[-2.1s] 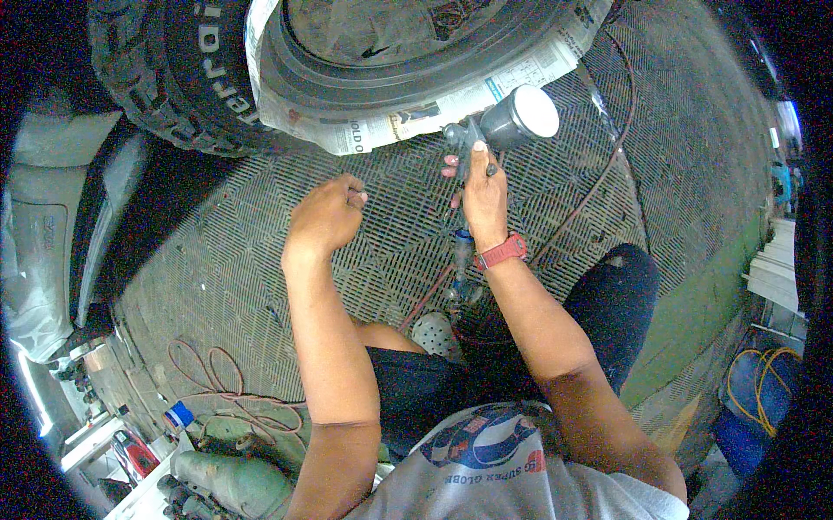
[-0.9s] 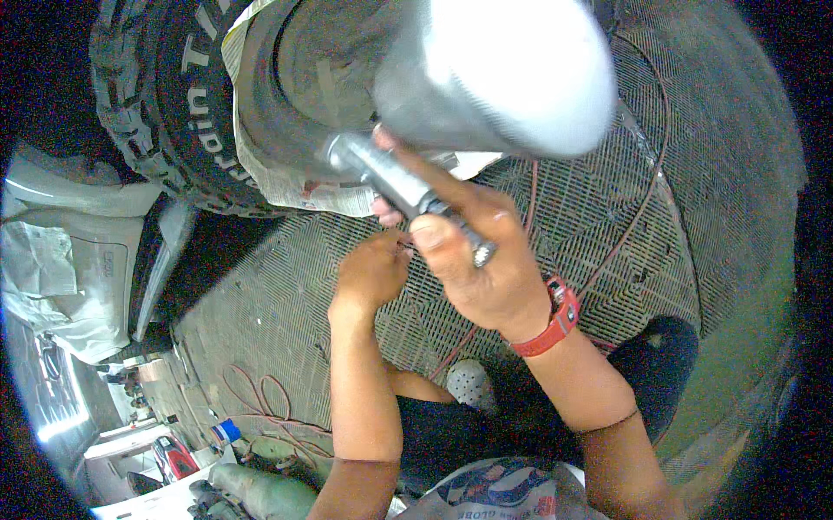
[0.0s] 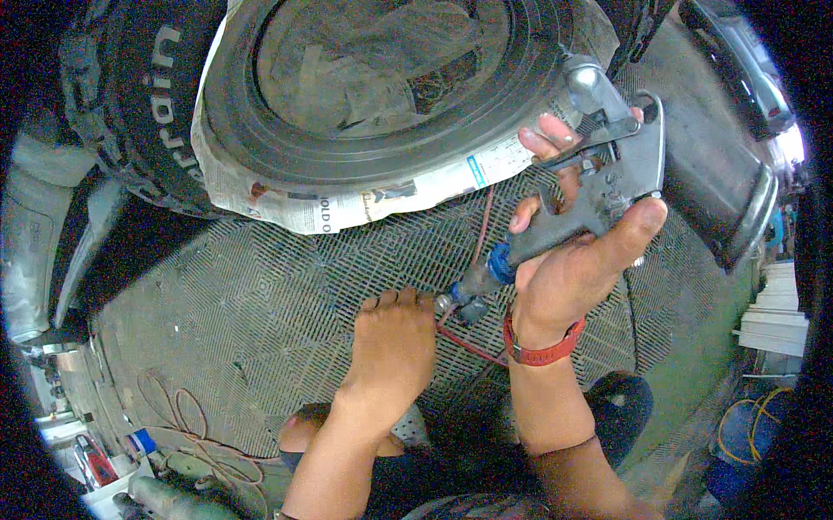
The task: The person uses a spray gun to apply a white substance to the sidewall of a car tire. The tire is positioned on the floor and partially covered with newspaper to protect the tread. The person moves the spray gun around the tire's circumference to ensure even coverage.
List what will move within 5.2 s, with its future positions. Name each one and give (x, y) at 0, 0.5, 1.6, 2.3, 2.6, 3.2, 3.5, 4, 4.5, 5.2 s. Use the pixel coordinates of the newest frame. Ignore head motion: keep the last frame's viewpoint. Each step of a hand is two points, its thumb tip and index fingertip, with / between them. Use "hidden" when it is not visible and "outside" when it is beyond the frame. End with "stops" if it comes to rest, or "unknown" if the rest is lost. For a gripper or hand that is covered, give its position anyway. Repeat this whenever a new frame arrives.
metal spray gun with paint cup: (625, 175) (617, 162) (506, 124) (464, 118) (405, 128) (436, 100) (534, 117) (407, 131) (390, 142) (389, 142)
left hand: (419, 323)/(418, 307) (407, 334)/(409, 310) (404, 334)/(392, 331) (401, 329)/(383, 323) (377, 326)/(355, 328) (373, 325)/(363, 322) (381, 322)/(368, 321) (371, 315)/(362, 311) (377, 301)/(365, 299) (367, 298)/(362, 294)
right hand: (685, 210)/(618, 109) (682, 190)/(599, 106) (555, 125)/(460, 100) (509, 118)/(419, 106) (434, 129)/(362, 127) (475, 113)/(400, 96) (586, 121)/(476, 86) (444, 124)/(361, 143) (421, 140)/(360, 159) (423, 105)/(356, 134)

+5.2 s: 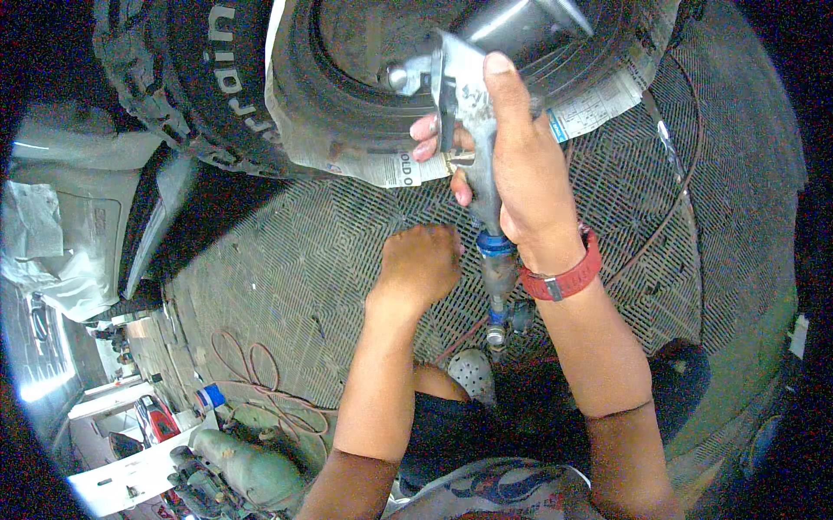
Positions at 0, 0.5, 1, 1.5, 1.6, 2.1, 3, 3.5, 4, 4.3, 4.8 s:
metal spray gun with paint cup: (469, 94) (462, 118) (543, 137) (490, 133) (467, 137) (499, 175) (500, 188) (617, 167) (544, 156) (601, 114) (578, 108)
left hand: (450, 250)/(444, 247) (455, 247)/(443, 246) (464, 240)/(455, 239) (462, 241)/(453, 236) (458, 240)/(453, 236) (446, 238)/(438, 237) (419, 232)/(416, 231) (426, 225)/(420, 228) (438, 222)/(433, 224) (440, 221)/(436, 223) (447, 219)/(443, 219)
right hand: (499, 57)/(435, 88) (480, 84)/(431, 113) (553, 121)/(523, 141) (502, 118)/(476, 144) (482, 116)/(452, 141) (501, 177)/(482, 186) (503, 195)/(485, 203) (624, 164)/(598, 167) (552, 154)/(533, 165) (601, 110)/(585, 132) (575, 114)/(571, 129)

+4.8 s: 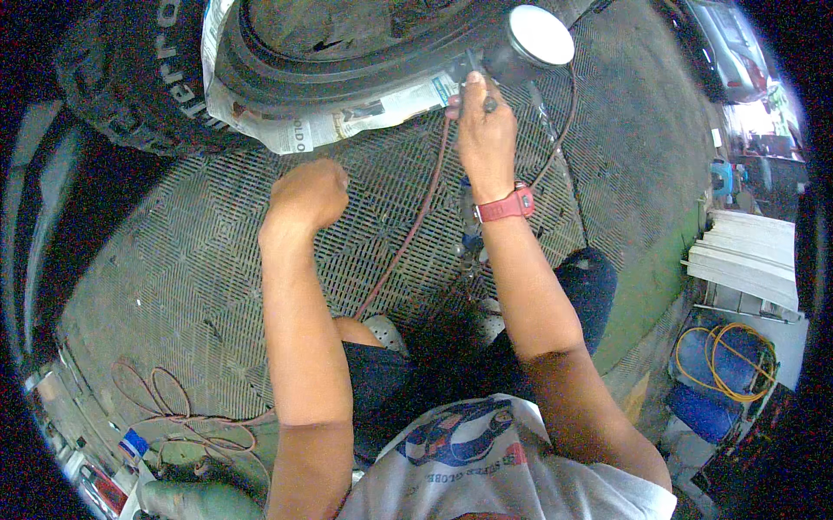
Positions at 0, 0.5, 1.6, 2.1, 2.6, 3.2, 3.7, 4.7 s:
metal spray gun with paint cup: (476, 71) (540, 31) (539, 26) (520, 31) (511, 43) (388, 28) (541, 32) (563, 61)
left hand: (341, 182)/(334, 184) (342, 183)/(337, 183) (329, 189)/(332, 184) (334, 185)/(331, 185) (335, 189)/(336, 190) stops
right hand: (476, 75)/(466, 90) (536, 41)/(507, 42) (575, 20)/(513, 9) (545, 33)/(501, 14) (531, 43)/(495, 23) (427, 24)/(349, 31) (585, 42)/(518, 13) (603, 77)/(547, 30)

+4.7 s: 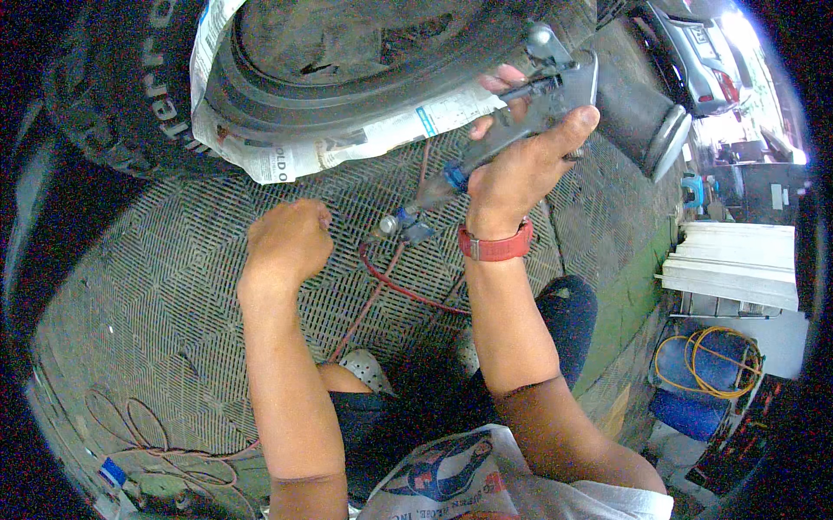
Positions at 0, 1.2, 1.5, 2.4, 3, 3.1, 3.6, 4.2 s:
metal spray gun with paint cup: (560, 97) (588, 107) (579, 93) (554, 140) (473, 155) (446, 156) (418, 134) (500, 124)
left hand: (315, 225)/(319, 219) (330, 221)/(326, 219) (333, 220)/(327, 218) (329, 219)/(327, 217) (329, 221)/(320, 221) (327, 222)/(318, 223) (318, 227)/(312, 225) (325, 222)/(323, 222)
right hand: (601, 114)/(542, 66) (647, 142)/(563, 59) (657, 138)/(539, 33) (585, 147)/(539, 122) (493, 151)/(451, 154) (462, 154)/(423, 163) (437, 126)/(398, 153) (513, 120)/(475, 134)

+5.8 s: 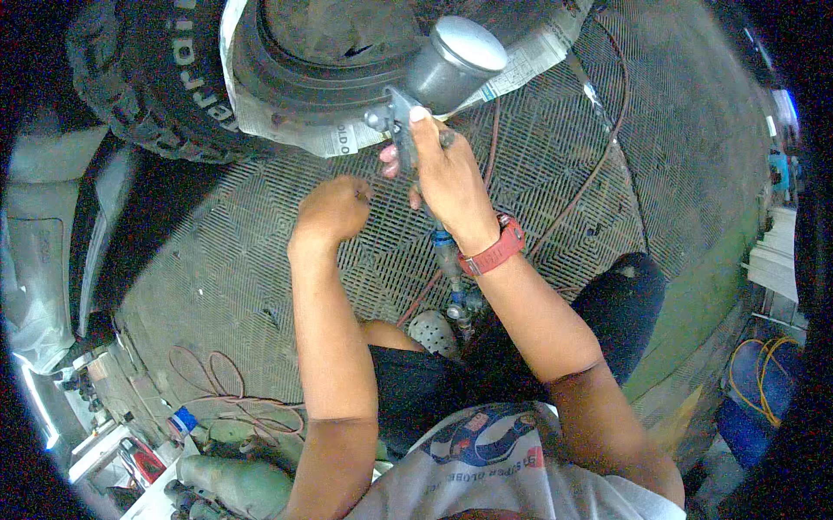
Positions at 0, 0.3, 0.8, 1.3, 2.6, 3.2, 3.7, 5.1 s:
metal spray gun with paint cup: (407, 120) (383, 64) (466, 79) (419, 95) (385, 29) (380, 110) (382, 81) (337, 83)
left hand: (359, 200)/(365, 193) (360, 197)/(363, 194) (370, 189)/(370, 188) (380, 192)/(374, 194) (391, 190)/(386, 190) (385, 197)/(384, 199) (376, 198)/(374, 196) (359, 194)/(356, 194)
right hand: (417, 110)/(392, 131) (410, 26)/(346, 81) (472, 63)/(451, 91) (424, 101)/(406, 108) (403, 62)/(361, 24) (395, 98)/(370, 125) (399, 64)/(364, 95) (345, 78)/(326, 83)

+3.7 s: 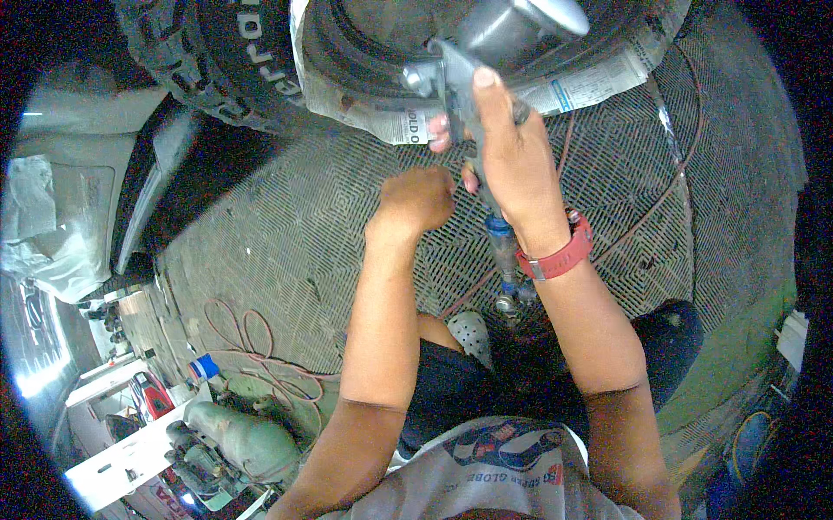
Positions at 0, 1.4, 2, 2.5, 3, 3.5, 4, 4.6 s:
metal spray gun with paint cup: (462, 86) (416, 85) (463, 40) (628, 52) (449, 114) (462, 164) (615, 95) (573, 75)
left hand: (440, 198)/(438, 195) (423, 191)/(420, 190) (433, 193)/(432, 192) (442, 245)/(442, 239) (473, 232)/(358, 152) (483, 106)/(367, 6) (420, 239)/(402, 216) (412, 239)/(393, 221)
right hand: (481, 72)/(441, 96) (425, 84)/(403, 81) outside/(434, 14) (659, 64)/outside (424, 156)/(432, 102) (463, 215)/(445, 165) (669, 152)/(575, 70) (636, 137)/(536, 40)

